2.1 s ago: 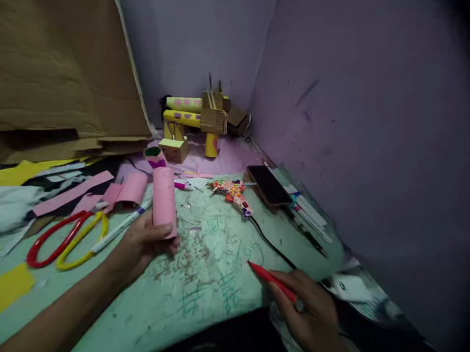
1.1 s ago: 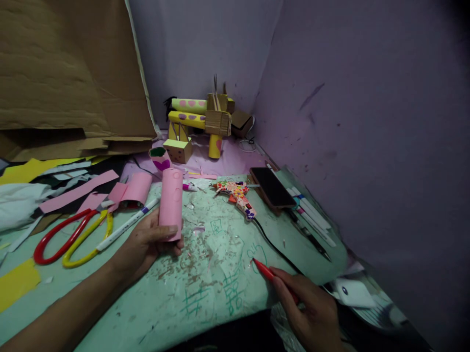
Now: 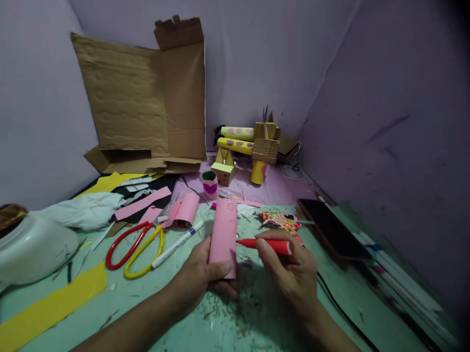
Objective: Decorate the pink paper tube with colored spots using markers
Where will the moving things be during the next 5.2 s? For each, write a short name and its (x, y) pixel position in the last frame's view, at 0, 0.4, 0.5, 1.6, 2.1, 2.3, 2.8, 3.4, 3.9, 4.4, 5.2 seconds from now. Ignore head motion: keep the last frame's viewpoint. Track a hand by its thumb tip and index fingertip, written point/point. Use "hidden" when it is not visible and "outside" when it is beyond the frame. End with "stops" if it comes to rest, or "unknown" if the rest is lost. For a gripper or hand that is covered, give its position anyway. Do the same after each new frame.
pink paper tube: (224, 238) (224, 238) (224, 237) (226, 238) (226, 236) (227, 236) (227, 236) (232, 244) (234, 246) stops
red marker: (265, 245) (260, 245) (258, 244) (262, 245) (273, 239) (271, 241) (251, 249) (281, 225) (290, 225) (276, 228) (274, 225)
left hand: (241, 263)/(233, 244) (242, 264)/(234, 244) (241, 264)/(235, 243) (243, 267)/(235, 246) (243, 265)/(234, 247) (248, 266)/(239, 247) (247, 268)/(241, 252) (245, 278)/(241, 260) (248, 276)/(241, 265) (250, 278)/(243, 264) (252, 280)/(246, 264)
right hand: (258, 240)/(256, 244) (254, 241)/(251, 246) (254, 241)/(250, 244) (256, 240)/(252, 245) (269, 233)/(265, 237) (265, 235)/(262, 239) (249, 248)/(244, 246) (280, 224)/(275, 218) (286, 219)/(282, 220) (270, 223)/(268, 222) (268, 223)/(266, 219)

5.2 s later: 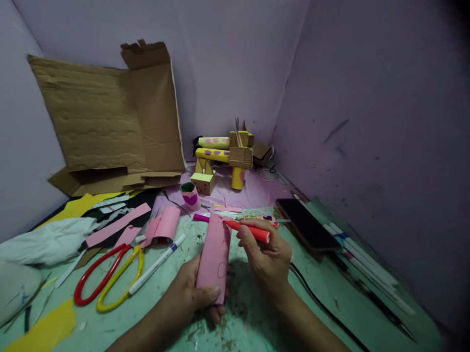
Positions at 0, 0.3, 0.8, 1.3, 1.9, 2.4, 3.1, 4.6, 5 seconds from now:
red marker: (248, 230) (247, 233) (255, 230) (253, 227) (264, 225) (248, 229) (250, 230) (258, 228) (249, 230)
right hand: (242, 229)/(241, 225) (241, 231)/(238, 228) (249, 226)/(246, 228) (249, 224)/(246, 224) (259, 221)/(257, 221) (244, 228)/(241, 225) (247, 225)/(244, 224) (255, 228)/(253, 221) (245, 226)/(242, 223)

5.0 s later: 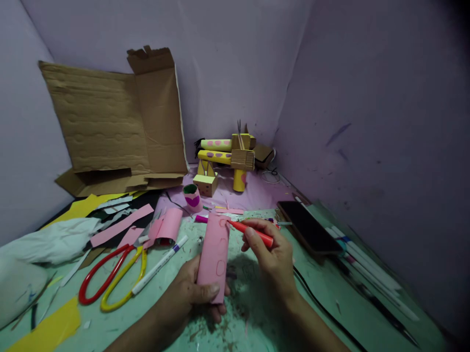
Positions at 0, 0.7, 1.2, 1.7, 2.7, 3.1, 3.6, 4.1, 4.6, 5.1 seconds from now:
red marker: (250, 232) (247, 239) (246, 239) (246, 238) (249, 238) (262, 238) outside outside outside outside
right hand: (247, 228)/(244, 225) (243, 235)/(237, 233) (242, 235)/(237, 231) (243, 235)/(238, 232) (245, 235)/(240, 232) (258, 232)/(252, 228) outside outside/(319, 351) outside outside

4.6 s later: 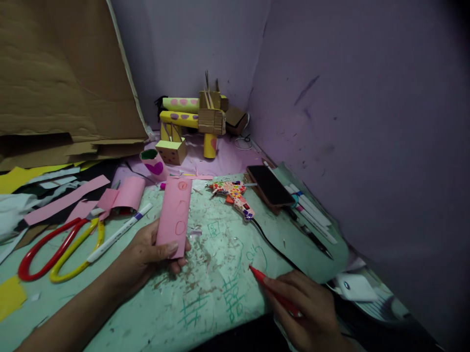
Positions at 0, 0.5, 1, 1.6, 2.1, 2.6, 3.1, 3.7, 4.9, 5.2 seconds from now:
pink paper tube: (174, 217) (175, 216) (175, 217) (174, 218) (174, 219) (174, 217) (174, 218) (172, 220) (175, 225) (184, 230)
red marker: (275, 290) (274, 292) (278, 284) (272, 286) (269, 289) (281, 281) (274, 286) (236, 190) (213, 189) (233, 179)
left hand: (183, 246)/(183, 236) (183, 245)/(183, 236) (182, 245)/(182, 236) (182, 246)/(183, 237) (183, 245)/(183, 236) (182, 245)/(182, 238) (183, 246)/(183, 238) (181, 244)/(182, 234) (180, 246)/(188, 233) (190, 259)/(194, 239)
right hand: (273, 292)/(262, 281) (276, 298)/(262, 290) (279, 291)/(264, 271) (275, 288)/(258, 268) (276, 297)/(254, 294) (286, 288)/(269, 266) (276, 289)/(258, 269) (229, 190)/(225, 186) (213, 186)/(209, 185) (233, 173)/(231, 176)

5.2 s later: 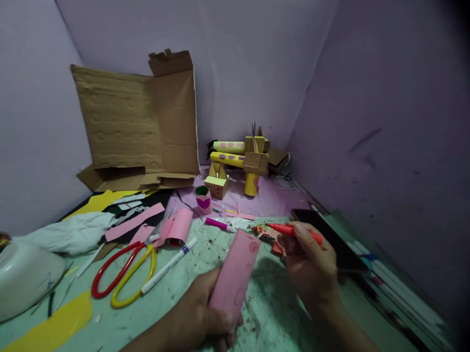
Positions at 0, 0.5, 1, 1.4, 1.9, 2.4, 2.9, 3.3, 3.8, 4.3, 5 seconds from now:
pink paper tube: (234, 279) (226, 269) (225, 270) (225, 270) (226, 270) (226, 271) (226, 270) (226, 270) (231, 284) (231, 278) (229, 301)
red marker: (295, 232) (270, 239) (265, 240) (265, 240) (264, 242) (264, 242) (267, 240) (266, 241) (251, 224) (251, 230) (242, 238)
left hand: (245, 323)/(244, 293) (237, 299)/(237, 281) (238, 299)/(236, 284) (239, 299)/(237, 283) (239, 300)/(238, 281) (240, 301)/(239, 281) (240, 300)/(237, 285) (239, 299)/(237, 284) (236, 318)/(239, 301) (244, 314)/(231, 254) (230, 274)/(232, 263)
right hand: (296, 225)/(290, 226) (267, 238)/(265, 231) (261, 241)/(257, 234) (261, 241)/(257, 236) (261, 242)/(256, 236) (260, 242)/(257, 237) (263, 240)/(259, 235) (263, 242)/(259, 238) (256, 247)/(247, 216) (251, 269)/(244, 222) (252, 268)/(239, 230)

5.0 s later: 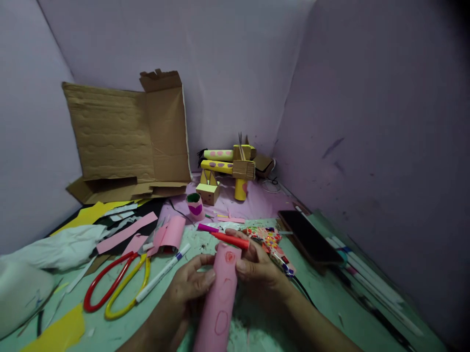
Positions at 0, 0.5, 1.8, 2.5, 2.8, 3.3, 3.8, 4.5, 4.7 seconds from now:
red marker: (231, 240) (264, 234) (251, 255) (250, 257) (247, 259) (246, 259) (248, 258) (249, 255) (250, 254)
left hand: (220, 274)/(222, 265) (219, 269)/(218, 274) (219, 269)/(225, 273) (219, 268)/(224, 273) (220, 266)/(224, 270) (221, 268)/(226, 269) stops
right hand: (239, 265)/(228, 233) (268, 229)/(257, 225) (251, 253)/(244, 253) (250, 254)/(243, 255) (249, 255)/(242, 257) (247, 257)/(239, 256) (247, 255)/(240, 259) (249, 252)/(243, 255) (249, 250)/(243, 253)

